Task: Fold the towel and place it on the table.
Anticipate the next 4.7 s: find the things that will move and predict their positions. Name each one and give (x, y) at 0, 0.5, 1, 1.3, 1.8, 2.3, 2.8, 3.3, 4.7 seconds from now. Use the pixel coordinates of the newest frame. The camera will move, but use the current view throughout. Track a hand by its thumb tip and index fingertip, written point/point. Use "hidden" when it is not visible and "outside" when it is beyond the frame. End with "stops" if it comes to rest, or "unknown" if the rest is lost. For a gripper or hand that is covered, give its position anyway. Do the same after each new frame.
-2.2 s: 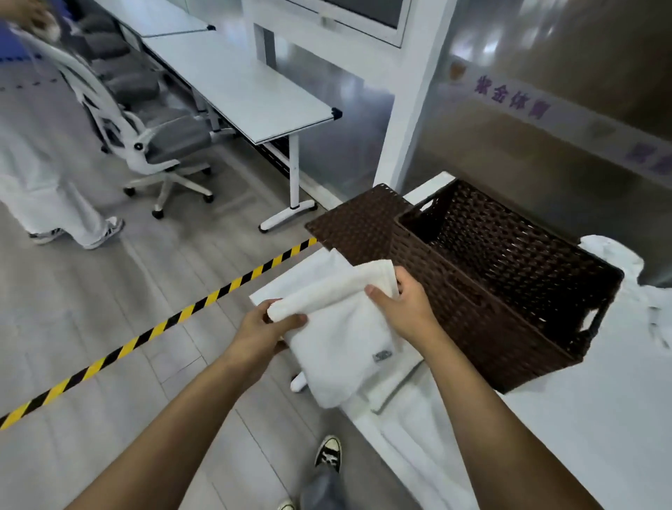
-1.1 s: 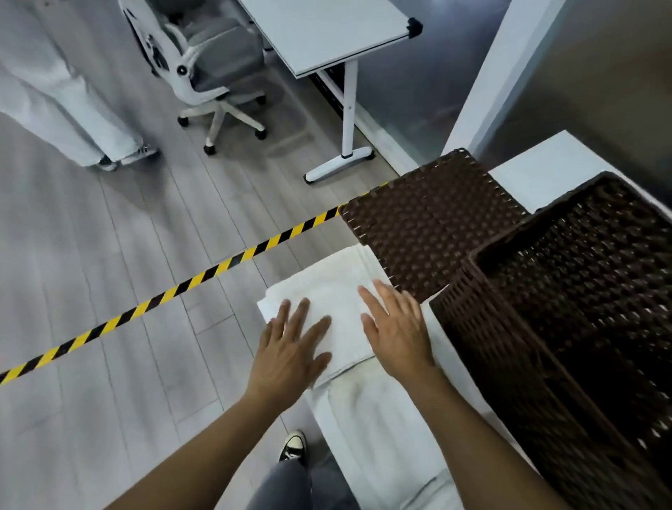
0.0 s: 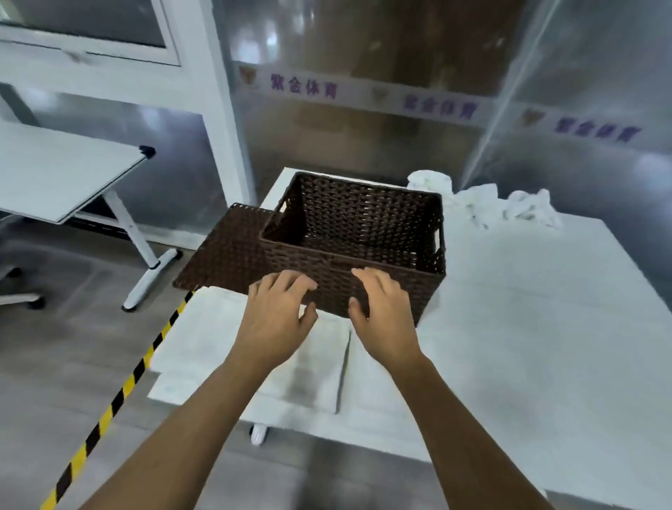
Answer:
plain white towel: (532, 207) (532, 207) (532, 207) (532, 207) (532, 207) (532, 207) (536, 210) (549, 250) (557, 354)
left hand: (309, 306)/(312, 289) (501, 331)/(504, 311) (582, 346)/(584, 330) (579, 319)/(579, 308) (561, 282)/(557, 275) (549, 286)/(533, 268) (548, 286)/(536, 262) (546, 285)/(528, 263) (540, 369)/(527, 349)
right hand: (355, 302)/(358, 273) (558, 344)/(565, 310) (643, 362)/(645, 332) (632, 333)/(632, 309) (603, 289)/(601, 271) (572, 235)/(570, 221) (546, 221)/(544, 209) (560, 263)/(559, 254) (639, 345)/(640, 347)

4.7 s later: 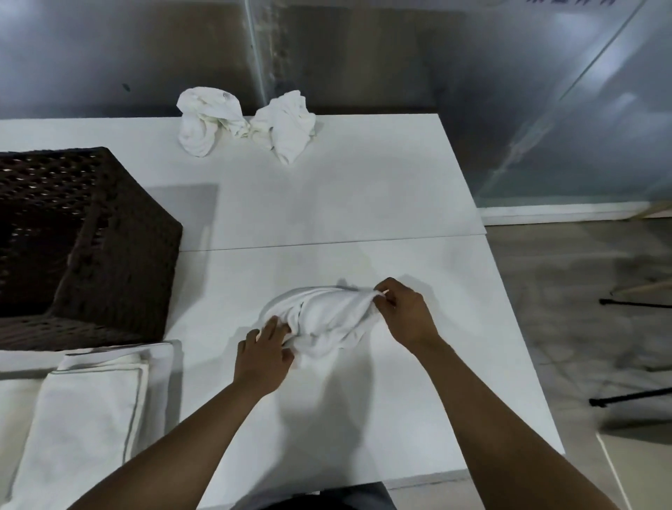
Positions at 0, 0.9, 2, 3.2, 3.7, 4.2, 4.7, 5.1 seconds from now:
plain white towel: (323, 318) (320, 331) (350, 191) (422, 144) (358, 398) (339, 466) (348, 371) (350, 348)
left hand: (289, 351)/(284, 326) (281, 234)/(291, 248) outside (243, 100)/(258, 87) (217, 393)/(231, 400) (201, 444)/(190, 473) (239, 301)/(239, 306) (264, 265)/(264, 270)
right hand: (378, 299)/(378, 301) (346, 278)/(354, 258) (504, 102)/(542, 111) (592, 137)/(586, 138) (507, 396)/(508, 401) (488, 437)/(487, 438) (464, 309)/(463, 314) (441, 287)/(440, 289)

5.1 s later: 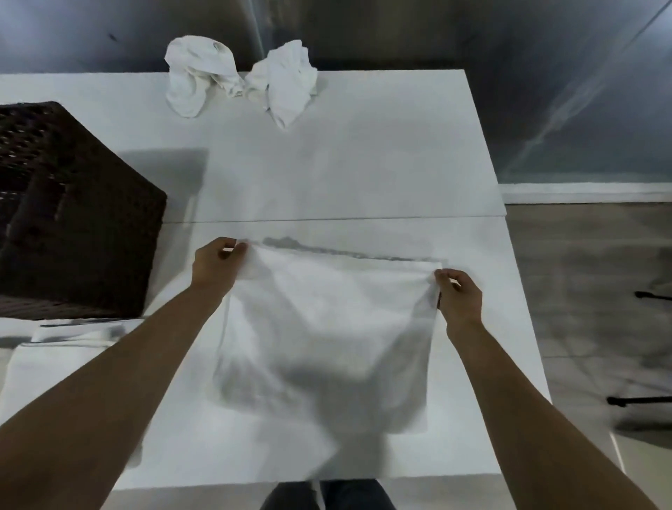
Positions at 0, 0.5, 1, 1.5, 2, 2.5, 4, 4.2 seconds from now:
plain white towel: (331, 334) (330, 330) (324, 331) (315, 355) (318, 370) (315, 406) (305, 365) (294, 366)
left hand: (242, 241)/(243, 247) (286, 355)/(285, 336) (251, 361)/(275, 329) (254, 398)/(283, 373) (234, 473)/(272, 448) (243, 499)/(250, 482) (241, 371)/(246, 343) (237, 409)/(233, 377)
right hand: (438, 273)/(436, 276) (392, 330)/(385, 305) (383, 385)/(387, 354) (334, 435)/(353, 407) (361, 478)/(362, 442) (407, 496)/(399, 482) (309, 398)/(298, 387) (326, 388)/(312, 372)

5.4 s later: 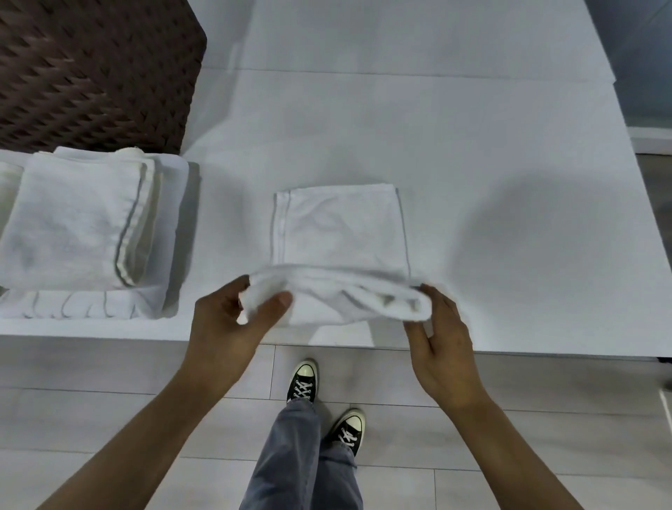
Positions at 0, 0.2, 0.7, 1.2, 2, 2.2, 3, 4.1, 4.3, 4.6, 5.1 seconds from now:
plain white towel: (338, 258) (341, 260) (344, 245) (341, 259) (325, 350) (266, 337) outside outside outside outside outside
left hand: (290, 296)/(286, 283) (308, 290)/(299, 257) (301, 243)/(284, 228) (296, 267)/(270, 252) (245, 376)/(225, 349) (159, 387)/(132, 360) outside outside outside outside outside
right hand: (408, 307)/(400, 290) (411, 270)/(403, 278) (407, 231)/(409, 253) (396, 260)/(412, 263) (397, 345)/(411, 389) (332, 320)/(329, 336) (1, 219)/(12, 234) outside outside outside outside

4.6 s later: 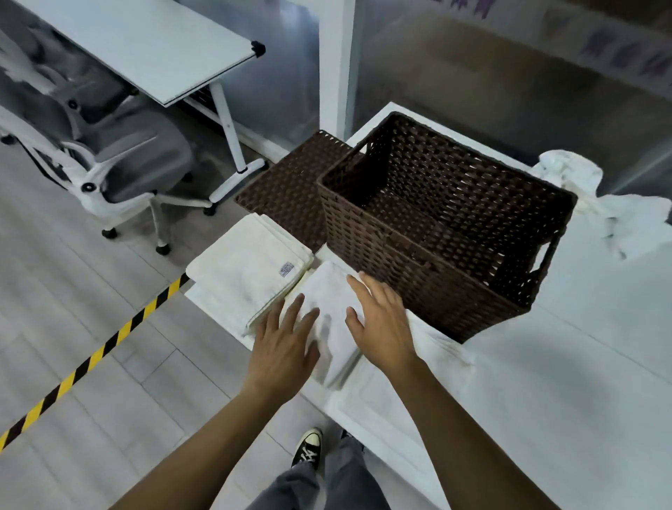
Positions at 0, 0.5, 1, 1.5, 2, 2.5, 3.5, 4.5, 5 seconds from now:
white towel with small mark: (637, 223) (637, 223) (637, 223) (637, 223) (637, 223) (628, 220) (611, 341) outside outside
left hand: (315, 348)/(312, 316) (385, 333)/(398, 306) (523, 385)/(548, 364) (632, 354)/(640, 334) (601, 341)/(593, 306) (579, 344)/(579, 304) (644, 401)/(641, 368) outside outside
right hand: (351, 308)/(353, 277) (441, 328)/(456, 294) (607, 418)/(638, 386) outside (659, 298)/(666, 271) (629, 262)/(634, 249) (653, 402)/(651, 381) outside outside

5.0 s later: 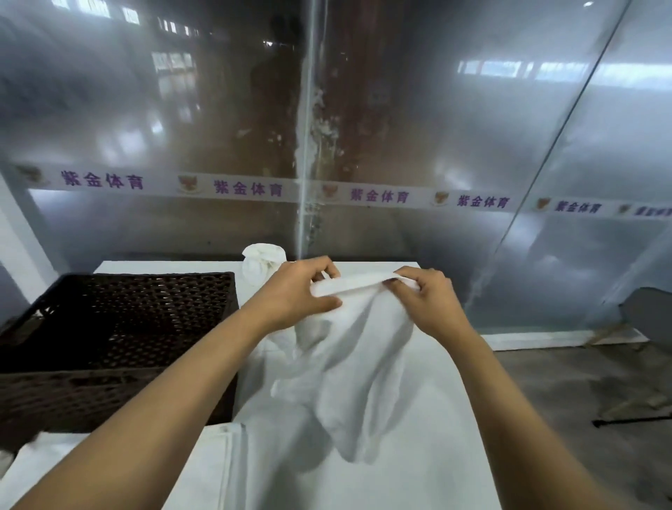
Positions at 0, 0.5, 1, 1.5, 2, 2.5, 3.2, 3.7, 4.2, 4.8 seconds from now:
white towel with small mark: (352, 358) (330, 365) (350, 313) (376, 280) (400, 188) (407, 229) (420, 443) (416, 440) (399, 423) (396, 434)
left hand: (339, 302)/(334, 288) (348, 269)/(333, 252) (321, 278)/(313, 292) (335, 236)/(326, 237) (357, 118)/(360, 114) (357, 200)/(366, 194) (353, 444)/(362, 438) (343, 406)/(346, 408) (341, 363)/(342, 364) (359, 488)/(362, 456)
right hand: (388, 276)/(384, 286) (334, 282)/(332, 261) (396, 240)/(392, 247) (442, 181)/(436, 191) (480, 113)/(475, 117) (486, 213)/(478, 213) (504, 421)/(520, 447) (489, 400)/(496, 416) (451, 375)/(455, 383) (445, 449)/(438, 430)

